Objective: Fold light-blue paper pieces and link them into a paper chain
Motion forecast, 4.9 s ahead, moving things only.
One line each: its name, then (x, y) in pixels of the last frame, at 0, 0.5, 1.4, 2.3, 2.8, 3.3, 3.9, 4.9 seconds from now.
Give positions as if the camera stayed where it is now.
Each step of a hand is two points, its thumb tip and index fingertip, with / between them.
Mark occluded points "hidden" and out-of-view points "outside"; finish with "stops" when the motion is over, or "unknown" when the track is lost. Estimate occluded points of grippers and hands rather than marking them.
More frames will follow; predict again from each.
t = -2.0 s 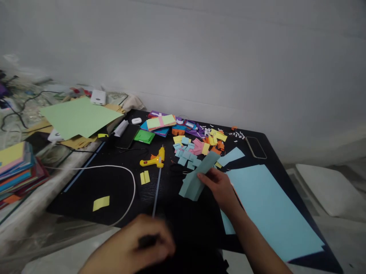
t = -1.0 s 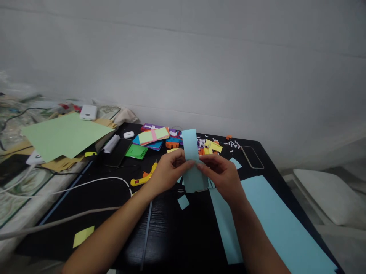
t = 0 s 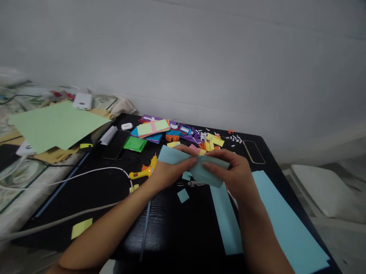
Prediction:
long light-blue paper strip: (193, 164) (186, 162) (187, 158) (183, 146) (188, 149) (197, 158) (199, 153) (197, 156)
left hand: (197, 159)/(196, 157) (192, 156)/(194, 155) (195, 158)/(192, 156) (195, 155)/(191, 152) (191, 157)/(192, 156) (187, 161)/(194, 162) (193, 156)/(192, 148) (194, 153)/(194, 151)
right hand: (202, 163)/(204, 157) (209, 162)/(205, 157) (204, 159)/(200, 157) (201, 157)/(197, 153) (196, 161)/(198, 147) (205, 163)/(200, 151) (204, 158)/(203, 155) (200, 158)/(212, 150)

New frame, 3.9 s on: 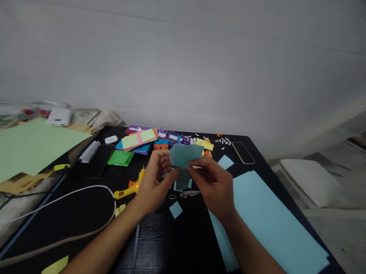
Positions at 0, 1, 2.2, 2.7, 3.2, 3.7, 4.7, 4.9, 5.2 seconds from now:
long light-blue paper strip: (184, 164) (183, 167) (185, 172) (181, 166) (182, 173) (183, 174) (172, 161) stops
left hand: (178, 167)/(176, 158) (179, 164)/(179, 161) (184, 171)/(182, 161) (179, 168)/(179, 165) (182, 170)/(183, 169) (187, 174)/(184, 165) (172, 161)/(170, 157) (172, 161)/(173, 161) (170, 160)/(172, 160)
right hand: (189, 168)/(188, 165) (185, 169)/(197, 159) (186, 169)/(189, 159) (187, 169)/(182, 161) (189, 164)/(188, 163) (194, 161)/(194, 161) (183, 178)/(180, 171) unknown

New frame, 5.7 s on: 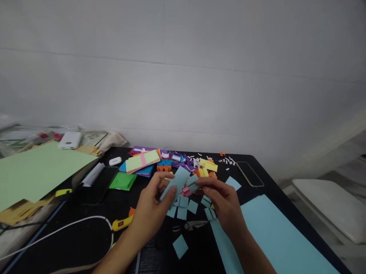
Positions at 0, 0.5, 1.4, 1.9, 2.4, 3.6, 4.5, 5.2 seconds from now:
long light-blue paper strip: (176, 185) (186, 194) (193, 205) (182, 222) (187, 218) (189, 223) (188, 230) (187, 233)
small folded light-blue paper piece: (193, 183) (197, 181) (197, 186) (191, 200) (191, 201) (189, 197) (187, 201) (185, 200)
left hand: (175, 185)/(174, 179) (187, 192)/(188, 187) (192, 197)/(194, 197) (186, 200)/(184, 202) (191, 210)/(183, 209) (186, 201)/(182, 187) (182, 200)/(179, 193) (181, 199)/(177, 192)
right hand: (201, 185)/(197, 184) (196, 185)/(198, 178) (193, 191)/(197, 180) (189, 211)/(193, 195) (195, 205)/(196, 198) (194, 205)/(201, 202) (198, 212)/(192, 207) (195, 227)/(190, 204)

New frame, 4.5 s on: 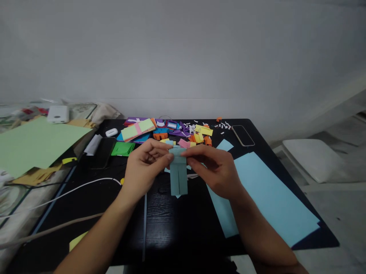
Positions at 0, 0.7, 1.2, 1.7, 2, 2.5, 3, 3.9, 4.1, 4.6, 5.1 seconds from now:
long light-blue paper strip: (178, 174) (177, 176) (180, 169) (182, 166) (181, 164) (185, 163) (182, 163) (178, 152) (181, 144) stops
small folded light-blue paper piece: (178, 155) (176, 154) (178, 151) hidden hidden hidden (160, 180) stops
left hand: (173, 154)/(170, 149) (172, 153)/(168, 148) (175, 155)/(170, 150) (178, 160)/(176, 152) (179, 158)/(172, 151) (173, 161)/(176, 152) unknown
right hand: (187, 161)/(181, 157) (184, 172)/(178, 154) (180, 164)/(180, 160) (179, 160)/(189, 144) (179, 159)/(184, 149) (183, 160)/(193, 152) (181, 160)/(189, 148) (188, 154)/(185, 153) (188, 154)/(189, 152) (184, 154)/(185, 149) (181, 156)/(183, 153)

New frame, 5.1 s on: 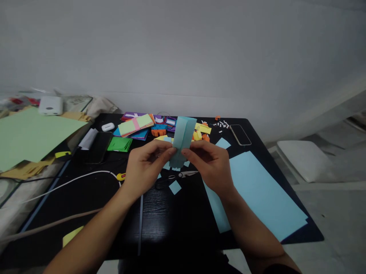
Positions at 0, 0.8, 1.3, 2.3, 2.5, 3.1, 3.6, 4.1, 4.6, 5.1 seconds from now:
long light-blue paper strip: (182, 142) (183, 169) (181, 168) (178, 164) (178, 165) (177, 163) (178, 169) (184, 166) (183, 162) (182, 160)
left hand: (174, 150)/(175, 151) (173, 158)/(180, 151) (170, 157)/(180, 157) (178, 156)/(178, 149) (176, 154)/(177, 150) (174, 149)/(172, 147) (179, 151)/(178, 152) (182, 156)/(180, 154) (175, 149)/(176, 148) (178, 148)/(175, 151)
right hand: (180, 152)/(182, 150) (188, 156)/(185, 156) (180, 163)/(182, 145) (180, 155)/(182, 150) (180, 155)/(181, 150) (188, 156)/(181, 145) (182, 155)/(181, 148) (188, 153)/(182, 149) (185, 150)/(185, 143) (182, 152)/(183, 149)

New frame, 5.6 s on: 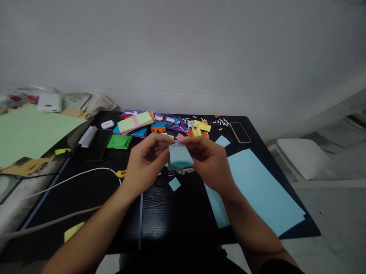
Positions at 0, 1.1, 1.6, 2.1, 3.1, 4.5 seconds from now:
long light-blue paper strip: (180, 156) (177, 150) (182, 164) (181, 163) stops
left hand: (177, 148)/(174, 145) (176, 147)/(173, 147) (173, 152)/(178, 152) (170, 158)/(182, 155) (174, 155)/(176, 151) (175, 155)/(177, 152)
right hand: (175, 157)/(179, 144) (178, 155)/(181, 146) (187, 150)/(185, 150) (182, 153)/(183, 146) (182, 155)/(181, 148) (182, 155)/(181, 153)

